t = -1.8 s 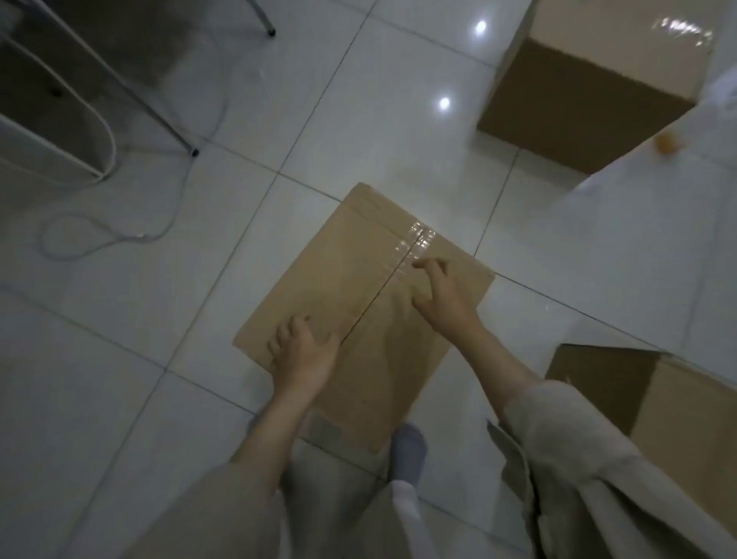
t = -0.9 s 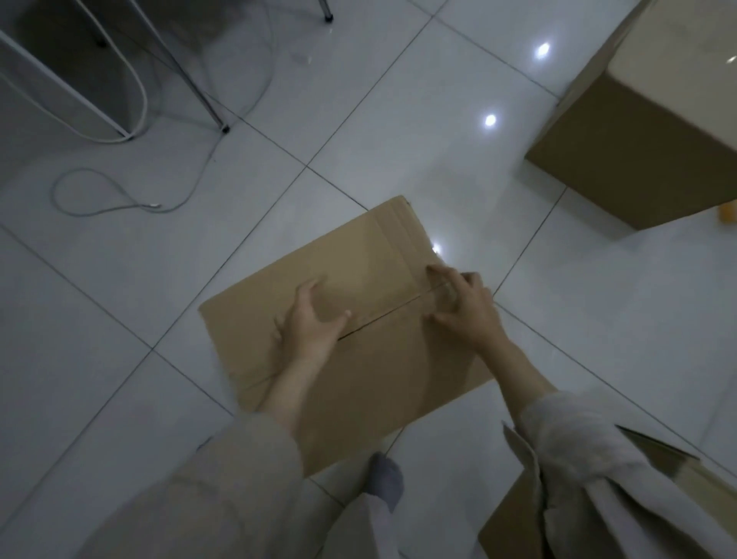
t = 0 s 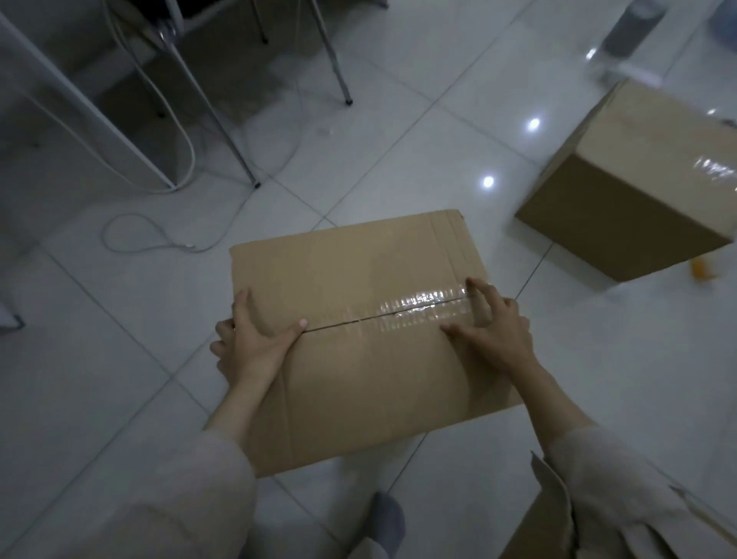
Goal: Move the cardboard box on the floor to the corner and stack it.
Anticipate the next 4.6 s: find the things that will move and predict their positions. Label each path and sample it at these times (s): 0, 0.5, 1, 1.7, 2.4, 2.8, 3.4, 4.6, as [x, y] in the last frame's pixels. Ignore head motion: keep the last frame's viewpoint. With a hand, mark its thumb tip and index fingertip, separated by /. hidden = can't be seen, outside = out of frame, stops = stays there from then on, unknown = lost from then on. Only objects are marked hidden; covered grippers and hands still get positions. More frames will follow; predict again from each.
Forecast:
large taped cardboard box: [371, 334] hidden hidden hidden outside outside outside outside

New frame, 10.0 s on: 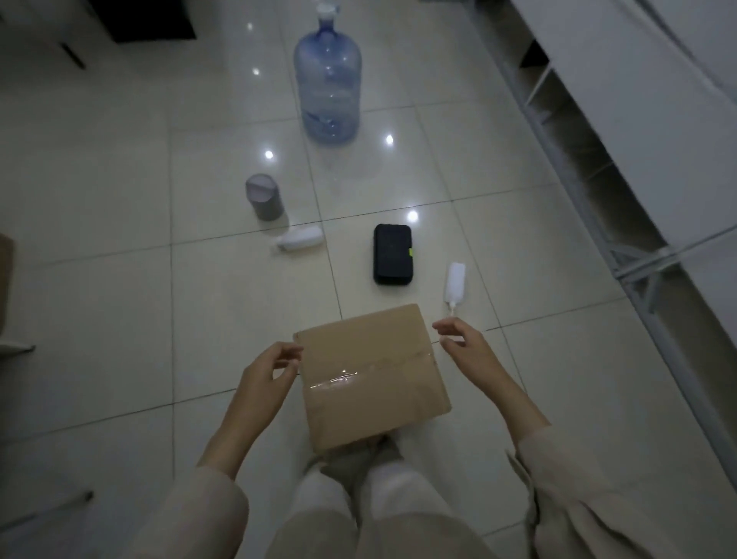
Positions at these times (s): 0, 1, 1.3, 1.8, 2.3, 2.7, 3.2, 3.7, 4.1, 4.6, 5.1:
plain taped cardboard box: [372, 376] [369, 377] [345, 379] [146, 358] outside outside outside outside outside outside outside
left hand: [296, 359]/[305, 350] [340, 390]/[304, 372] [308, 397]/[265, 386] [52, 421]/outside outside outside outside outside outside outside outside
right hand: [444, 341]/[432, 330] [406, 368]/[419, 345] [384, 359]/[393, 334] [222, 281]/[217, 239] outside outside outside outside outside [12, 166]/[11, 159] [17, 182]/[15, 181]

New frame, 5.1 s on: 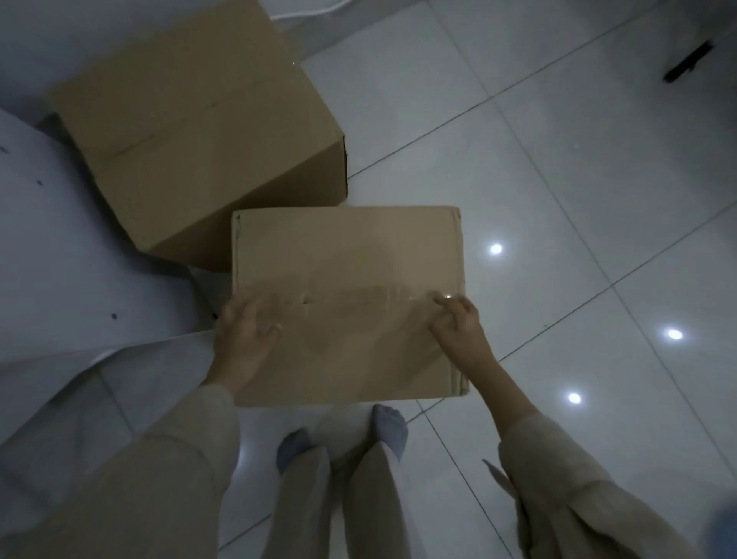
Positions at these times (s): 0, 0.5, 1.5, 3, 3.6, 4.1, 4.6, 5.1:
plain taped cardboard box: [348, 304] [318, 300] stops
left hand: [277, 324]/[264, 294] [344, 192]/[374, 146] unknown
right hand: [432, 319]/[433, 293] [726, 306]/[686, 229] unknown

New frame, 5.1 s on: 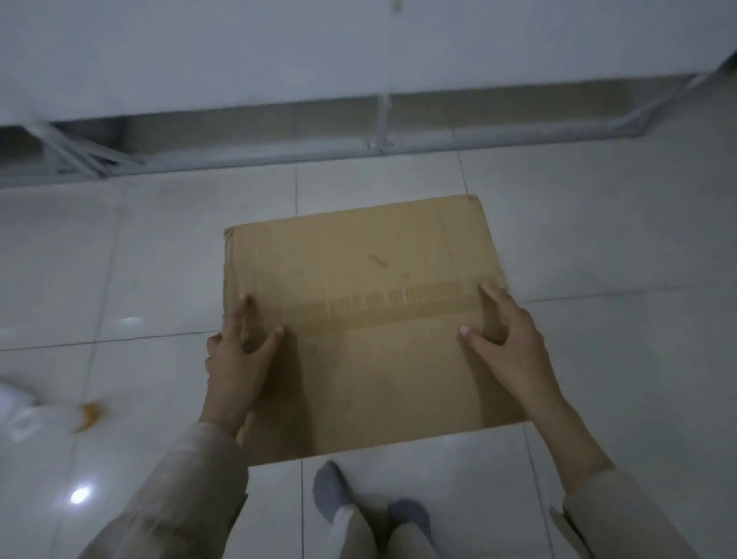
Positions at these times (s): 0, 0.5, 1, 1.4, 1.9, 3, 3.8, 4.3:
cardboard box with black print: [371, 326] outside hidden hidden hidden hidden hidden hidden

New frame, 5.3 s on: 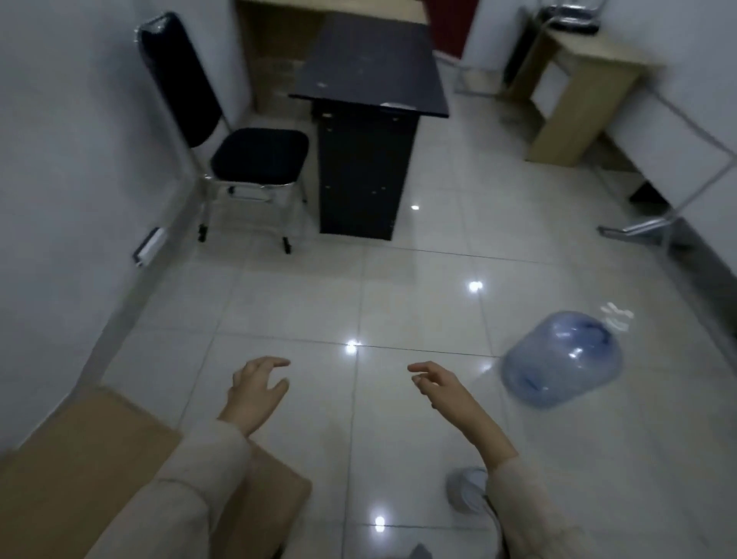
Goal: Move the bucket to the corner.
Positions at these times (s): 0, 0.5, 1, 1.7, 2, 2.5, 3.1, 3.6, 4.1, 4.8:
blue water jug with white tap: [562, 358] [562, 358] [562, 358] [562, 358] [562, 358] [572, 354] [554, 347] [471, 317] [334, 301] [168, 349]
left hand: [297, 375]/[300, 357] [540, 358]/[552, 349] [553, 281]/[558, 278] [598, 257]/[601, 256] [610, 282]/[607, 275] [630, 318]/[621, 305] [590, 314]/[581, 308] [494, 278]/[487, 278] [347, 253]/[342, 250] [134, 301]/[132, 302]
right hand: [428, 383]/[416, 374] [669, 420]/[657, 404] [643, 347]/[638, 331] [660, 322]/[658, 312] [648, 331]/[650, 323] [608, 333]/[611, 315] [578, 318]/[574, 308] [490, 288]/[474, 278] [346, 269]/[330, 260] [147, 317]/[126, 319]

